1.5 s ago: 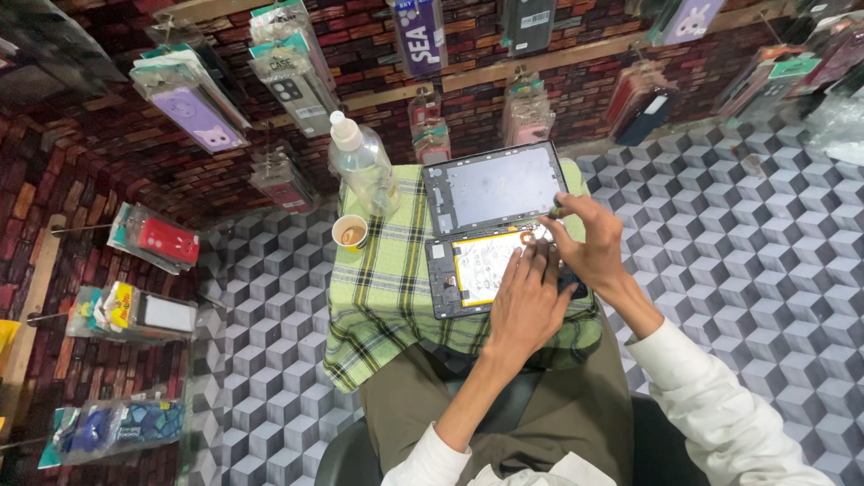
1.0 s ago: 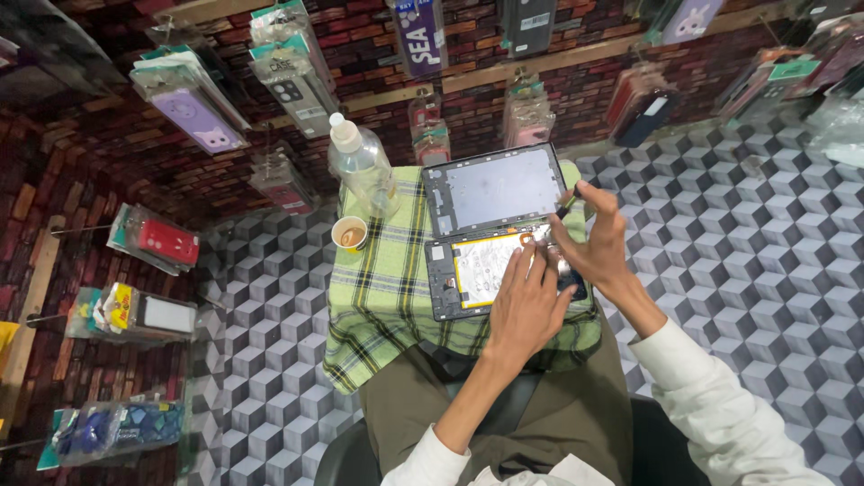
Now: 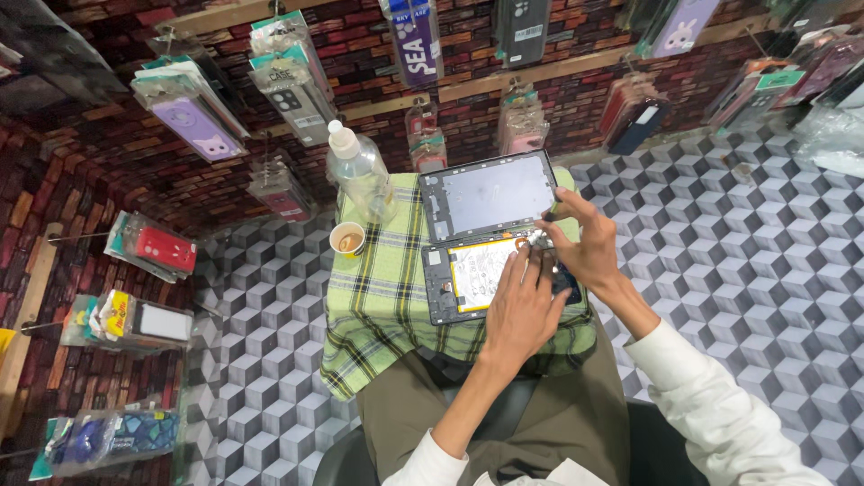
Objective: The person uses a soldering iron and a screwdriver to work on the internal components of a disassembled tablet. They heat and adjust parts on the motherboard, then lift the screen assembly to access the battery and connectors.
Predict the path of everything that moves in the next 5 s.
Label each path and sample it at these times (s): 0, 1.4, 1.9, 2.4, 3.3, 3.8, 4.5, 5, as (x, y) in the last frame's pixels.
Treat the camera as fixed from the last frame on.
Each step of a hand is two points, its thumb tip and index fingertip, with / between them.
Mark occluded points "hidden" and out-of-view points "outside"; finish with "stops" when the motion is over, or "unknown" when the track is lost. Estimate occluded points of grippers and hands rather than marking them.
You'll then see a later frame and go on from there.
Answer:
green and black precision screwdriver: (551, 213) (507, 164) (462, 164) (458, 161) (461, 159) (485, 163) (495, 165) (497, 167)
left hand: (568, 293)/(546, 254) (565, 317)/(543, 274) (563, 320)/(544, 273) (561, 319)/(543, 274) (561, 318)/(542, 272) (549, 304)/(535, 274) (467, 213)/(460, 207) (456, 214)/(452, 212)
right hand: (540, 222)/(564, 188) (495, 180)/(525, 127) (456, 173)/(470, 123) (453, 168)/(466, 121) (456, 170)/(469, 121) (476, 172)/(502, 124) (485, 175)/(517, 127) (487, 177)/(520, 129)

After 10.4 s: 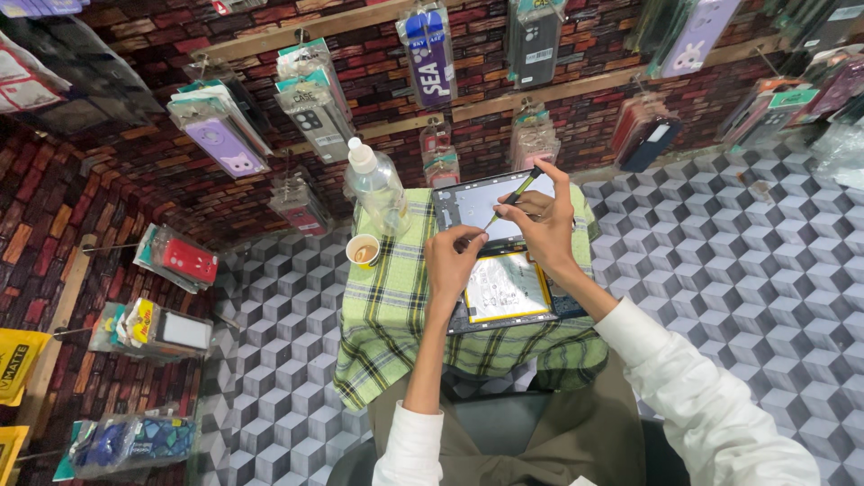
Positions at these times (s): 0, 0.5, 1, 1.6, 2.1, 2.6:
green and black precision screwdriver: (512, 198) (512, 197) (511, 198) (518, 200) (579, 215) (573, 231)
left hand: (485, 237)/(482, 232) (484, 236)/(480, 233) (485, 236)/(479, 233) (480, 241)/(473, 232) (561, 298)/(550, 272) (573, 307)/(554, 280)
right hand: (504, 209)/(536, 163) (503, 208)/(536, 163) (503, 210)/(535, 163) (511, 208)/(543, 161) (572, 224)/(607, 182) (567, 239)/(594, 197)

